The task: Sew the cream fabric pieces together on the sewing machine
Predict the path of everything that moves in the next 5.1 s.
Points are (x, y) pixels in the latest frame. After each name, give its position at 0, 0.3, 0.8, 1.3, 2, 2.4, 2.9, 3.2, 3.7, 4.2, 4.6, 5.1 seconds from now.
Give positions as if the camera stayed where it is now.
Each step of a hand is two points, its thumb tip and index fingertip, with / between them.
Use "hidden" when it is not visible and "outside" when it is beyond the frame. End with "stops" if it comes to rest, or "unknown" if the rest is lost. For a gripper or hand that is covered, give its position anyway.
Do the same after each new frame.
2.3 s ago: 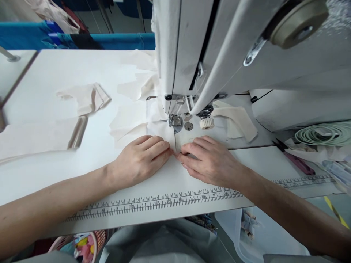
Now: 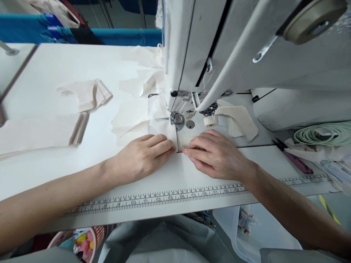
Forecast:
layered cream fabric panel: (147, 124) (147, 124) (146, 124) (146, 126) (145, 123) (144, 115) (143, 109) (143, 109) (142, 105) (141, 105) (143, 91) (143, 90)
left hand: (169, 153)/(172, 152) (169, 154)/(171, 152) (169, 155)/(171, 153) (171, 159)/(171, 158) (171, 153)/(174, 147) (169, 144)/(173, 136) (168, 137)/(173, 127) (166, 137)/(173, 128) (165, 132)/(171, 125) (165, 133)/(170, 124) (154, 116)/(156, 101) (76, 104)/(78, 107)
right hand: (191, 156)/(182, 153) (190, 156)/(180, 152) (187, 157)/(178, 153) (187, 157)/(177, 152) (185, 151)/(177, 145) (183, 141)/(176, 135) (184, 135)/(175, 125) (184, 134)/(175, 124) (193, 127)/(191, 127) (196, 121)/(195, 126) (196, 132)/(189, 129) (196, 137)/(185, 133)

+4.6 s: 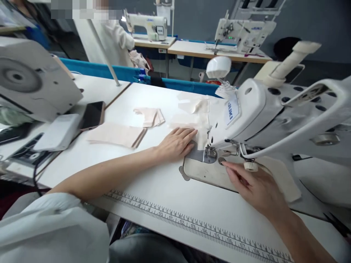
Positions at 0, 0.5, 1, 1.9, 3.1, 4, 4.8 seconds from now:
small curved cream fabric piece: (148, 115) (147, 118) (175, 181) (194, 170) (200, 173) (201, 174) (203, 172)
long cream fabric piece: (115, 134) (115, 134) (115, 134) (115, 134) (123, 138) (118, 181) (177, 196)
left hand: (194, 144)/(197, 133) (146, 121)/(144, 123) (171, 160)/(167, 163) (190, 202)/(200, 196) (125, 138)/(124, 141) (154, 189)/(159, 176) (195, 179)/(189, 185)
right hand: (230, 171)/(223, 166) (230, 175)/(219, 167) (226, 182)/(215, 176) (206, 175)/(205, 162) (209, 182)/(201, 168) (213, 189)/(198, 178) (204, 223)/(188, 214)

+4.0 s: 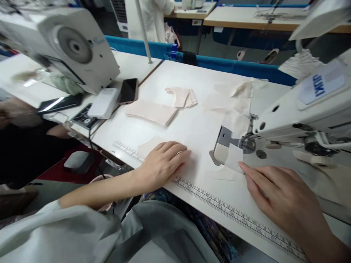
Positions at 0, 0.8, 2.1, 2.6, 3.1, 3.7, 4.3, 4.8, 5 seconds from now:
long cream fabric piece: (156, 150) (211, 174) (213, 163) (211, 162) (207, 162) (209, 153) (212, 146) stops
left hand: (186, 164)/(191, 154) (236, 163)/(225, 168) (234, 147)/(229, 148) (235, 148)/(229, 148) (238, 148)/(230, 148) (209, 142)/(209, 133) (224, 169)/(231, 171) (225, 164)/(223, 166) (224, 163)/(222, 165)
right hand: (250, 178)/(236, 163) (241, 205)/(222, 193) (250, 175)/(237, 178) (250, 176)/(237, 181) (248, 163)/(241, 152) (246, 159)/(238, 148) (251, 163)/(238, 149) stops

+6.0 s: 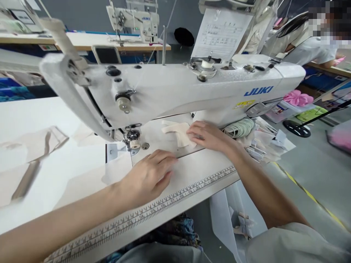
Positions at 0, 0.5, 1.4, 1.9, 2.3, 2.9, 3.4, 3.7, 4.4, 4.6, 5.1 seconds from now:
sheer cream lining piece: (183, 131) (186, 135) (186, 134) (186, 135) (187, 135) (166, 156) (103, 225) (103, 192) (87, 198) (91, 194) (111, 180)
left hand: (170, 170)/(179, 163) (182, 139)/(182, 142) (180, 136)/(181, 139) (180, 128)/(181, 133) (185, 131)/(184, 133) (164, 157)/(156, 165) (83, 224)/(100, 200) (94, 186)/(94, 196) (75, 179)/(104, 187) (82, 184)/(97, 193) (111, 158)/(109, 161)
right hand: (192, 138)/(187, 137) (192, 136)/(191, 139) (193, 135)/(191, 137) (193, 135)/(190, 135) (194, 135)/(189, 135) (181, 151)/(177, 155) (100, 225)/(98, 229) (108, 197)/(108, 178) (107, 213)/(61, 222) (105, 205)/(71, 204) (110, 193)/(101, 196)

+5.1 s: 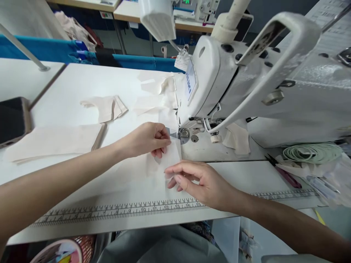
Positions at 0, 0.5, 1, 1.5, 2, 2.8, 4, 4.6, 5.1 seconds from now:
long cream fabric piece: (144, 165) (144, 165) (144, 165) (144, 165) (148, 162) (148, 153) (149, 150) stops
sheer cream lining piece: (169, 162) (171, 155) (171, 155) (170, 155) (169, 155) (176, 154) (178, 150) stops
left hand: (171, 142)/(168, 144) (175, 137)/(173, 141) (175, 136)/(171, 140) (175, 136)/(171, 140) (174, 137)/(173, 140) (176, 162)/(176, 146) (177, 156)/(177, 143) (175, 154)/(178, 141) (175, 155)/(179, 142)
right hand: (175, 177)/(164, 176) (179, 172)/(168, 171) (177, 173)/(168, 172) (182, 171)/(171, 172) (183, 158)/(179, 147) (182, 157)/(178, 146) (184, 151)/(180, 141) (189, 145)/(186, 140) (198, 133)/(198, 138)

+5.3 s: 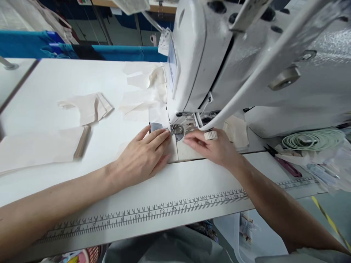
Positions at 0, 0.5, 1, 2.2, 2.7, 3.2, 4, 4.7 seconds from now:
left hand: (169, 155)/(172, 141) (165, 160)/(167, 161) (169, 161)/(169, 160) (167, 159)/(172, 158) (167, 160)/(169, 161) (168, 159)/(170, 159) (170, 159)/(173, 157) (169, 159)/(172, 157)
right hand: (186, 141)/(187, 141) (182, 159)/(180, 157) (180, 157)/(180, 159) (188, 165)/(182, 164) (186, 170)/(181, 168) (188, 169)/(180, 166) (186, 169)/(178, 163) (186, 168)/(179, 163)

